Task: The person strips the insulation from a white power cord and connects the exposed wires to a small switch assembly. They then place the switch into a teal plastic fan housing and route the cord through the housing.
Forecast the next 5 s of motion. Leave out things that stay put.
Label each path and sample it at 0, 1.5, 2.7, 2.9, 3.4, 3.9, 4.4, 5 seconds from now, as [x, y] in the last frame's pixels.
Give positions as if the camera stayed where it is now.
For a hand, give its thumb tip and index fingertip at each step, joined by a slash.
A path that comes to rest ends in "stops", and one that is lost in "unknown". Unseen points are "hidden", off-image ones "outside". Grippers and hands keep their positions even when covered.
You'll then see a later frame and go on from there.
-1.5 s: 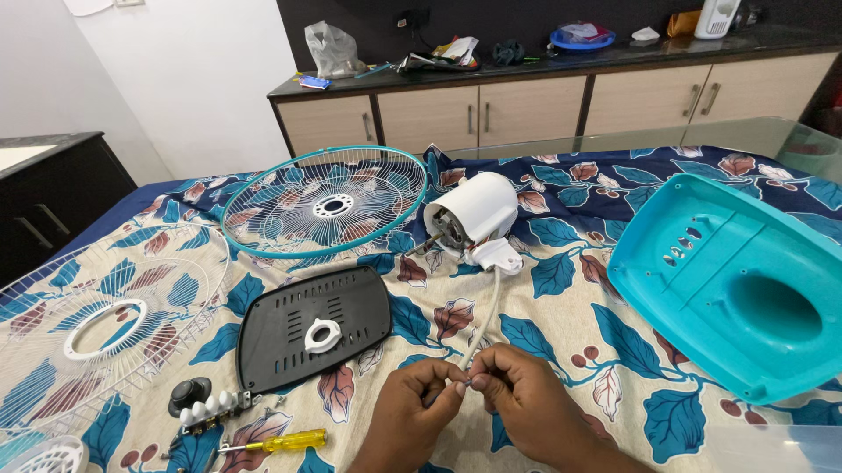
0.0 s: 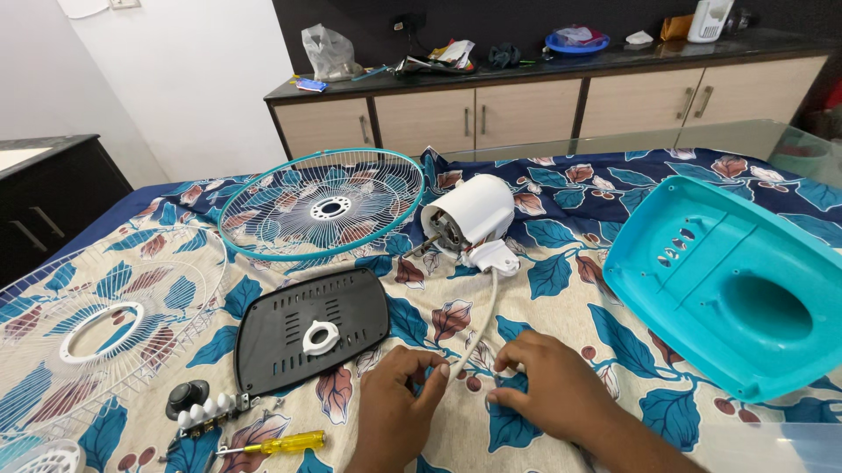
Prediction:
small metal scissors: [501, 374] [463, 392] [459, 387] stops
right hand: [491, 402]/[498, 371] [476, 374]/[460, 381] [458, 413]/[453, 396] [460, 412]/[456, 397] [466, 416]/[465, 401] [466, 390]/[449, 407] [458, 417]/[468, 423] [455, 395]/[440, 414]

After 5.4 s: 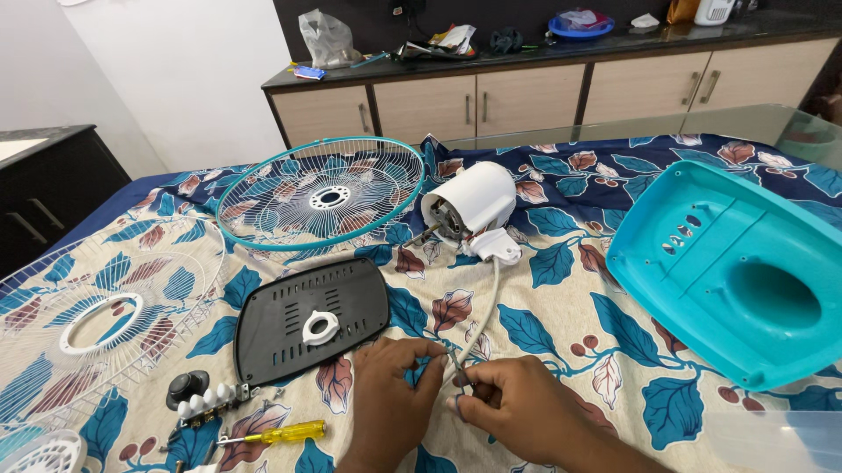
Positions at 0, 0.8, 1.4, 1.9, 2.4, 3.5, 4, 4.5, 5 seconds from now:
right hand: [461, 408]/[475, 409] [467, 398]/[458, 359] [466, 405]/[459, 370] [466, 402]/[459, 372] [462, 406]/[465, 381] [463, 408]/[470, 392] [462, 394]/[442, 404] [462, 383]/[443, 410] [468, 405]/[479, 394]

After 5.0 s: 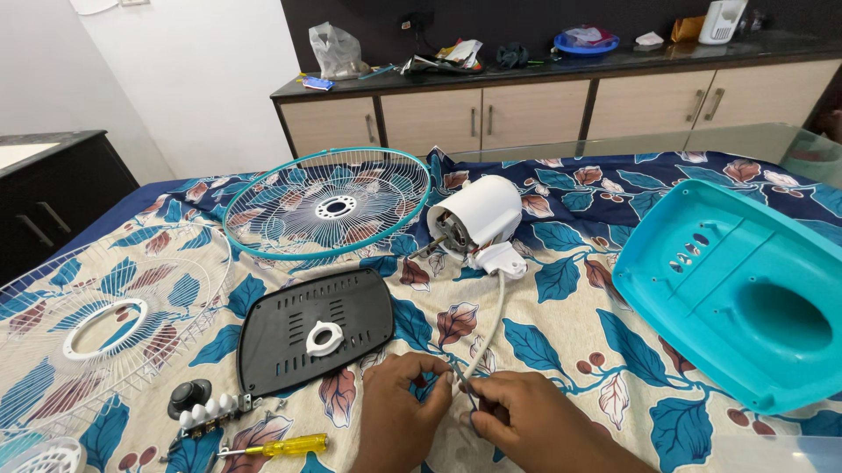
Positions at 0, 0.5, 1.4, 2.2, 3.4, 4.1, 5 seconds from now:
small metal scissors: [468, 390] [469, 389] [459, 416] [465, 390] [508, 369] [469, 401] [466, 398]
left hand: [449, 380]/[444, 370] [447, 381]/[442, 373] [439, 378]/[436, 383] [441, 371]/[438, 373] [420, 412]/[427, 389] [444, 390]/[443, 385] [444, 385]/[437, 384]
right hand: [473, 422]/[484, 411] [474, 419]/[465, 392] [450, 433]/[440, 414] [457, 411]/[454, 408] [513, 387]/[505, 352] [478, 429]/[472, 394] [470, 426]/[466, 400]

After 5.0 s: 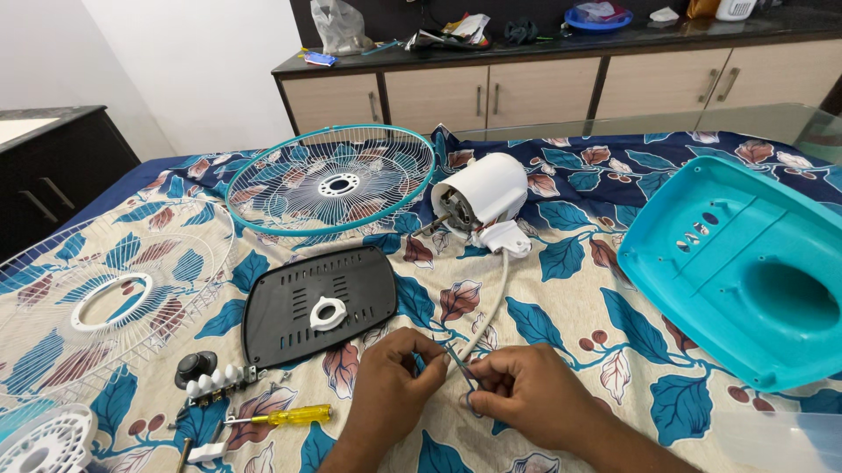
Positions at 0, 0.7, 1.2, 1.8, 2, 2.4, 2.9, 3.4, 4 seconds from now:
right hand: [471, 401]/[466, 376] [467, 410]/[475, 389] stops

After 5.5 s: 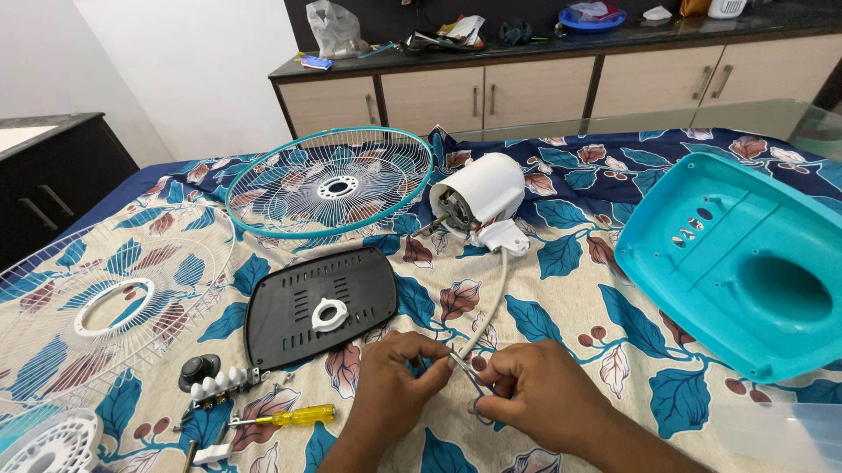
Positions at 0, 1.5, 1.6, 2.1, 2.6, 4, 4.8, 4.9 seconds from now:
small metal scissors: [470, 374] [512, 350] [517, 351] [516, 359] hidden hidden hidden hidden
left hand: [448, 365]/[445, 360] [449, 356]/[453, 366] [452, 358]/[458, 369] [464, 380]/[460, 378] [467, 387]/[458, 388] [450, 362]/[452, 357] [433, 418]/[435, 403] [436, 421]/[438, 405]
right hand: [483, 410]/[492, 392] [535, 368]/[509, 334] [553, 369]/[532, 353] [533, 358]/[518, 331] [470, 369]/[482, 377] [452, 419]/[456, 377] [471, 391]/[468, 378] [470, 385]/[467, 372]

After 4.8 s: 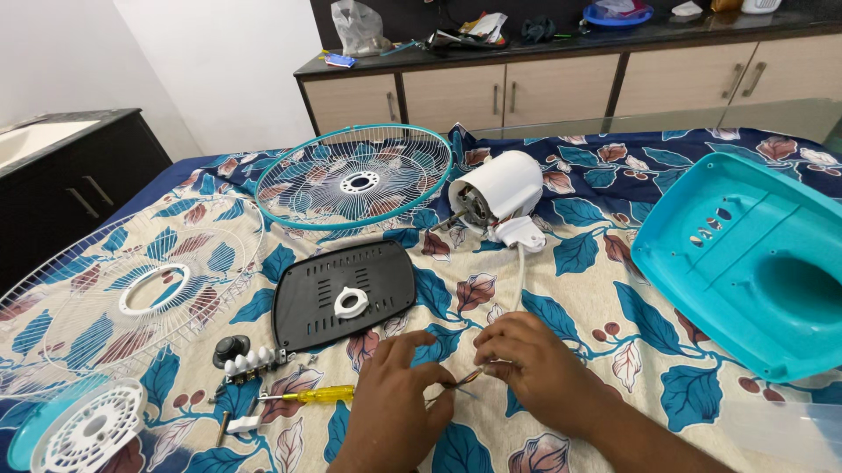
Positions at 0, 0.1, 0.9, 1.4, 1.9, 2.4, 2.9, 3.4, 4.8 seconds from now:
white power cord: [516, 302] [519, 298] [480, 329] [484, 317] [492, 308] [529, 306] [529, 306] [531, 305] [529, 312]
switch assembly with white buttons: [255, 363] [255, 363] [255, 363] [255, 363] [255, 363] [315, 326] [440, 327] [439, 358] [445, 352]
left hand: [449, 396]/[451, 383] [451, 399]/[453, 385] [376, 423]/[378, 408] [280, 419]/[272, 409] [246, 384]/[236, 342] [305, 342]/[299, 331] [438, 324]/[432, 333] [435, 331]/[403, 350] [465, 358]/[465, 351]
right hand: [485, 374]/[483, 361] [484, 367]/[482, 355] [474, 380]/[481, 357] [434, 423]/[445, 405] [412, 382]/[414, 367] [485, 363]/[478, 354] [496, 358]/[483, 341] [489, 364]/[487, 370] [476, 373]/[473, 353]

